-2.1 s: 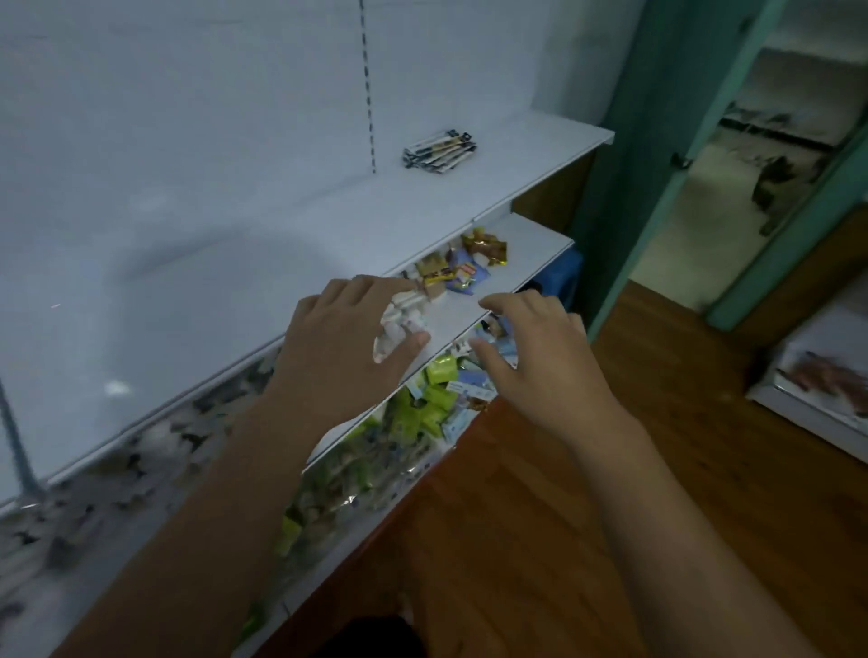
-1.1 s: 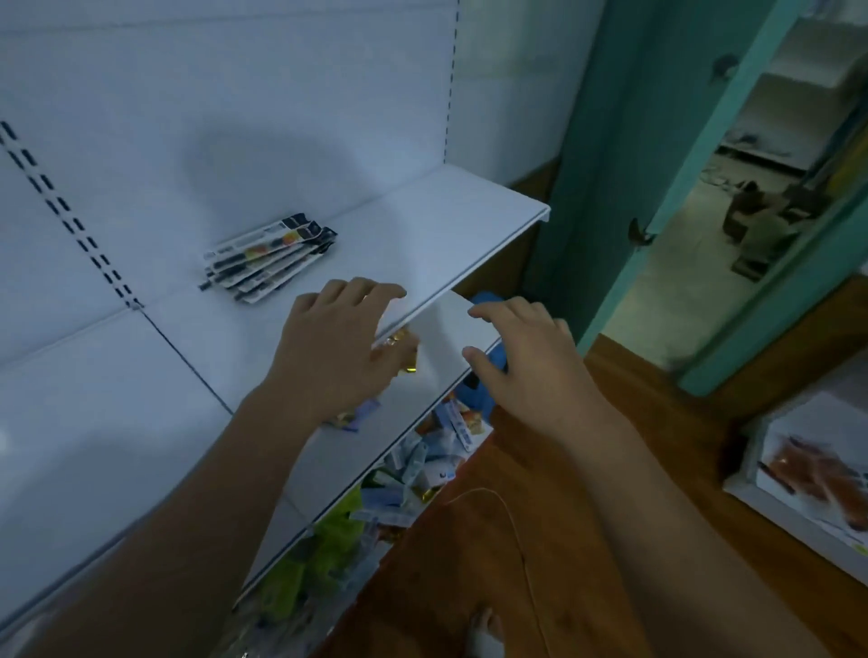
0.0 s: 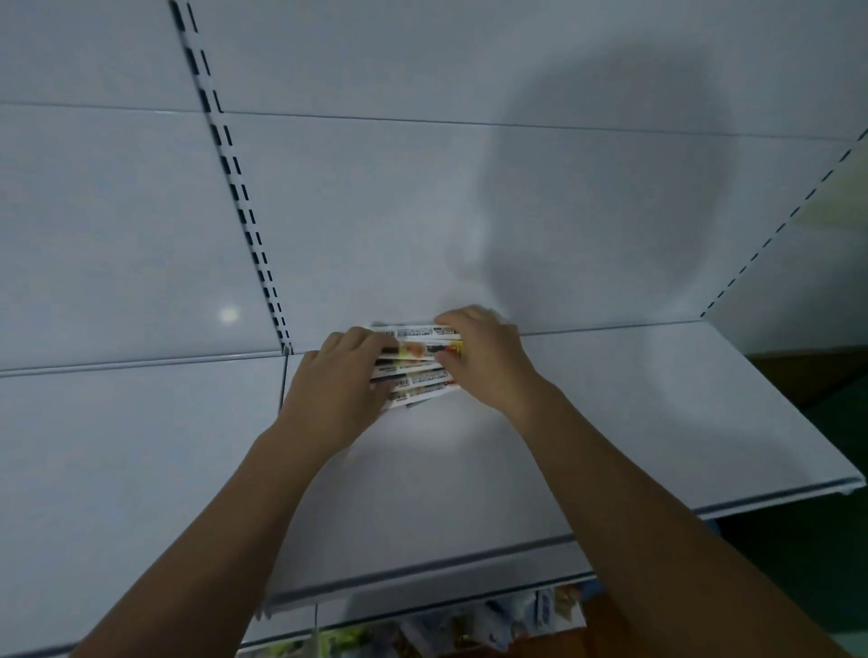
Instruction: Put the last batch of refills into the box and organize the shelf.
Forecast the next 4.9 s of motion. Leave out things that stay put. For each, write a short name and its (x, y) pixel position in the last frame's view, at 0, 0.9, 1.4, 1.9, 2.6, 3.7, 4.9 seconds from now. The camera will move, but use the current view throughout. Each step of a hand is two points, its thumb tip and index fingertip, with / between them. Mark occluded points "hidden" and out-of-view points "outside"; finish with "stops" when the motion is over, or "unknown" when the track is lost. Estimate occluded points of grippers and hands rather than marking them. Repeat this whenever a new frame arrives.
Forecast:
pile of pen refill packets: (416, 362) (447, 374) (427, 364) (430, 366) (462, 381) (450, 363) (442, 357)
bunch of pen refill packets: hidden (448, 322) (391, 314) (373, 327) (420, 342) (389, 320) (380, 328)
left hand: (392, 383)/(395, 342) (421, 352)/(420, 363) (374, 345)/(378, 370) (392, 349)/(382, 363) (438, 367)/(414, 392) (413, 347)/(410, 354) (412, 343)/(412, 360)
right hand: (440, 352)/(436, 322) (440, 335)/(437, 291) (440, 400)/(432, 375) (451, 364)/(443, 373) (471, 329)/(482, 300) (465, 401)/(459, 383) (452, 331)/(457, 298)

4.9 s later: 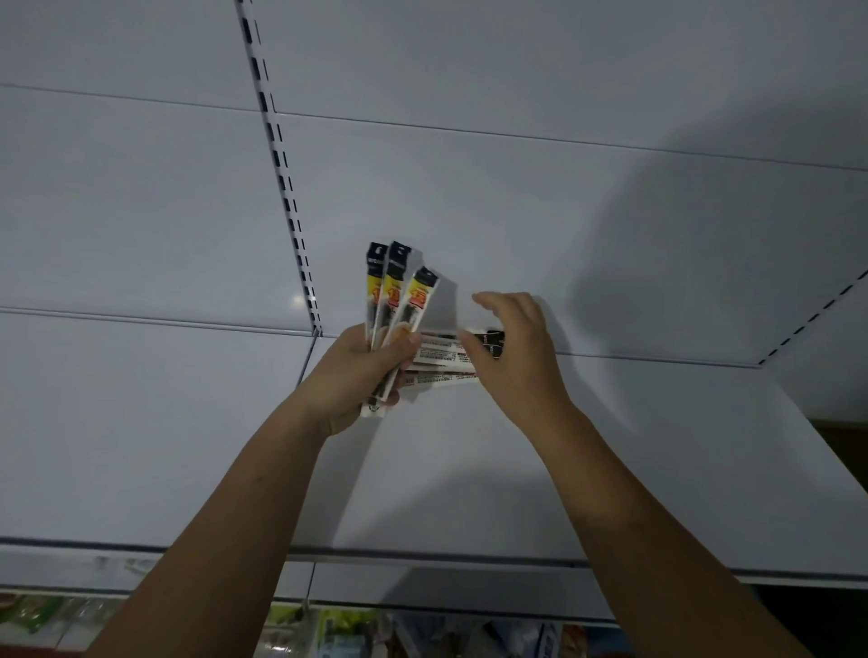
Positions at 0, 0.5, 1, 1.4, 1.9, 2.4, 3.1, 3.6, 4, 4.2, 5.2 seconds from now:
pile of pen refill packets: (445, 355) (424, 357) (446, 368) (446, 368) (446, 368) (446, 368) hidden hidden hidden hidden hidden
bunch of pen refill packets: (389, 319) (342, 314) (363, 301) (396, 305) (240, 381) outside hidden hidden outside outside outside
few black-and-yellow refill packets: hidden hidden (453, 354) (488, 327) (403, 355) outside outside outside outside outside outside
left hand: (418, 338)/(416, 354) (384, 340)/(379, 347) (388, 334)/(382, 336) (423, 342)/(415, 363) (292, 388)/(286, 401) outside unknown
right hand: (462, 334)/(472, 303) (448, 370)/(447, 350) (470, 360)/(463, 345) (498, 315)/(502, 307) (382, 344)/(362, 355) outside unknown

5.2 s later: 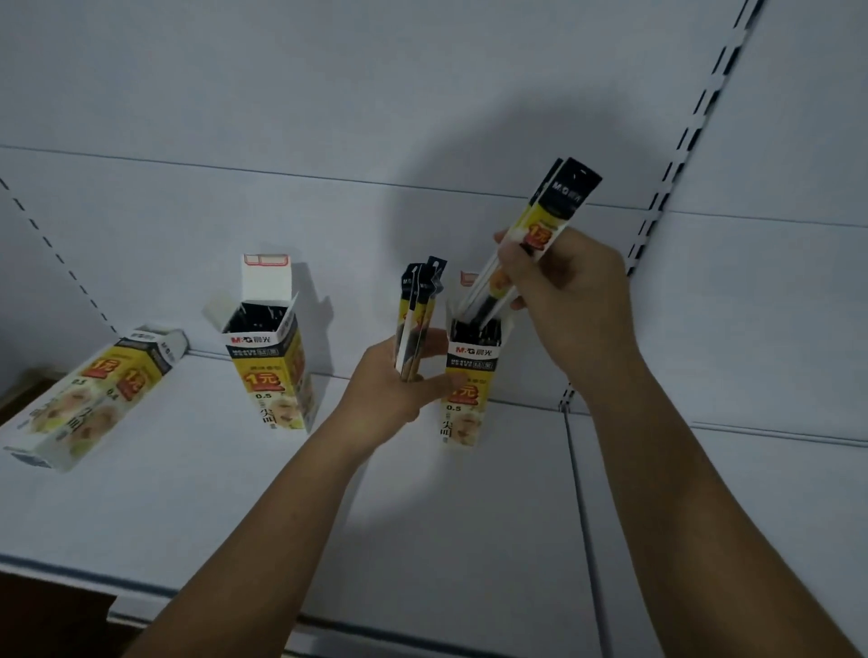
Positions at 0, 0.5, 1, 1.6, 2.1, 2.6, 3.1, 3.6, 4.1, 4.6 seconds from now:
bunch of pen refill packets: (416, 322) (424, 321) (424, 321) (424, 321) (423, 323) (427, 324) (421, 322) (237, 313) outside (51, 340)
few black-and-yellow refill packets: (529, 244) (509, 274) (486, 295) (480, 313) (475, 328) hidden hidden hidden hidden hidden
left hand: (460, 377)/(450, 346) (463, 378)/(454, 342) (463, 380)/(455, 346) (465, 379)/(455, 341) (463, 381)/(451, 342) (463, 382)/(454, 344) (457, 376)/(443, 336) (281, 350)/(270, 385) (13, 417)/(10, 431) (74, 369)/(73, 379)
right hand: (511, 243)/(499, 232) (493, 274)/(482, 275) (482, 293)/(502, 318) (483, 302)/(476, 303) (484, 312)/(475, 317) (475, 326)/(487, 361) (483, 313)/(472, 323) (324, 340)/(323, 339) (99, 422)/(101, 409) (87, 386)/(111, 367)

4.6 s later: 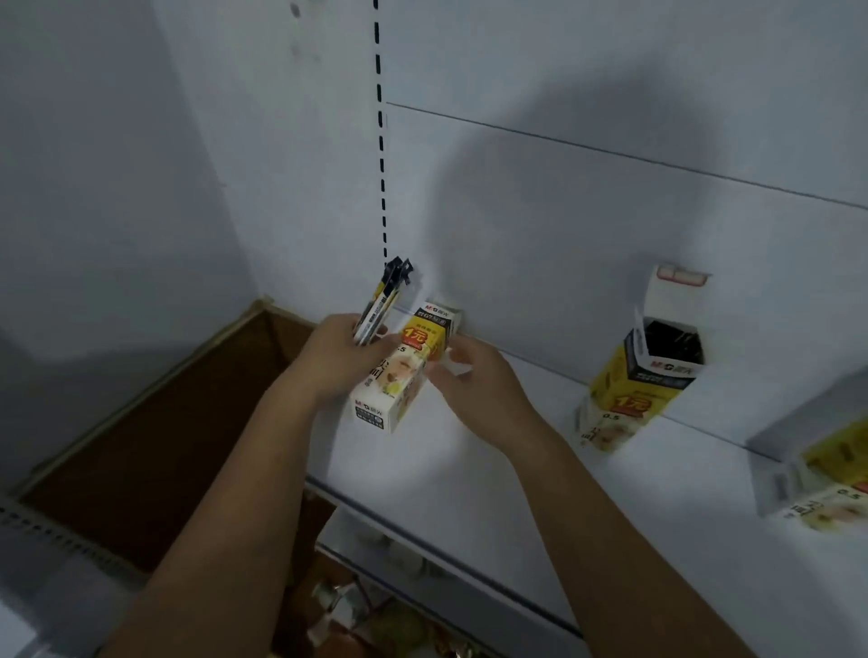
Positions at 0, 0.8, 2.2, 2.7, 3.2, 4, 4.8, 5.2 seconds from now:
bunch of pen refill packets: (382, 303) (395, 311) (384, 310) (392, 308) (373, 312) (367, 342) (365, 304) (418, 310)
few black-and-yellow refill packets: hidden hidden hidden hidden hidden (422, 365) (654, 237) (541, 256)
yellow-and-white refill box: (406, 366) (457, 364) (463, 382) (474, 380) (477, 376) stops
left hand: (398, 336)/(390, 344) (450, 366)/(444, 329) (453, 339)/(439, 325) (448, 310)/(446, 314) (395, 300)/(415, 304) (402, 369)/(417, 359) (434, 351)/(413, 335) (480, 371)/(455, 347)
right hand: (427, 360)/(432, 342) (477, 325)/(495, 266) (518, 327)/(484, 291) (509, 320)/(479, 289) (526, 301)/(529, 258) (418, 363)/(410, 371) (667, 208)/(642, 235) (528, 251)/(521, 270)

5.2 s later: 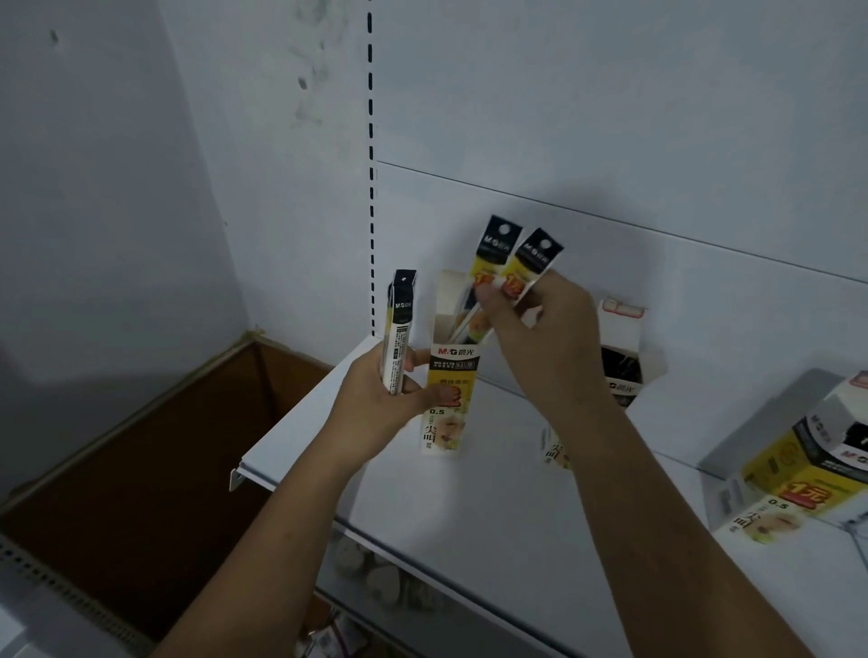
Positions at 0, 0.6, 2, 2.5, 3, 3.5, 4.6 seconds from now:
bunch of pen refill packets: (397, 334) (411, 334) (412, 356) (379, 327) (416, 321) (398, 357) (527, 265)
few black-and-yellow refill packets: hidden hidden (440, 385) (589, 269) (494, 301) (486, 337) hidden
yellow-and-white refill box: (450, 388) (466, 385) (487, 343) (487, 343) (465, 390) (464, 385) (471, 384)
left hand: (451, 389)/(429, 367) (459, 374)/(441, 356) (416, 375)/(441, 391) (414, 350)/(406, 373) (461, 367)/(435, 361) (386, 370)/(425, 381) (479, 399)/(459, 339)
right hand: (488, 283)/(483, 300) (483, 328)/(497, 304) (444, 373)/(436, 373) (591, 261)/(586, 274) (491, 297)/(506, 278) (466, 373)/(457, 367) (524, 257)/(513, 270)

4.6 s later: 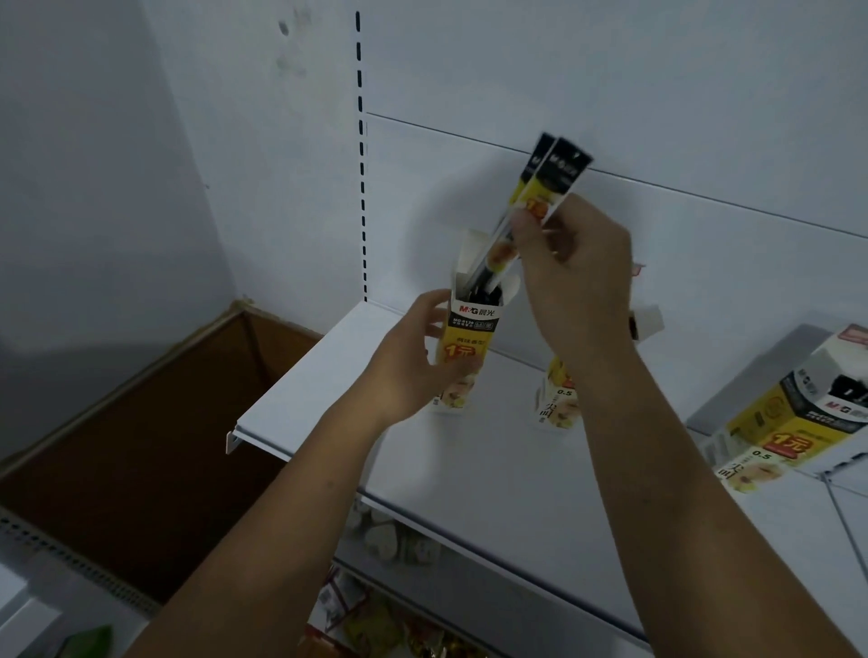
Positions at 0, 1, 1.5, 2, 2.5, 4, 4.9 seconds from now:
left hand: (476, 358)/(455, 299) (431, 339)/(411, 309) (635, 497)/(629, 450) outside unknown
right hand: (523, 209)/(512, 223) (494, 331)/(493, 308) (683, 529)/(690, 483) unknown

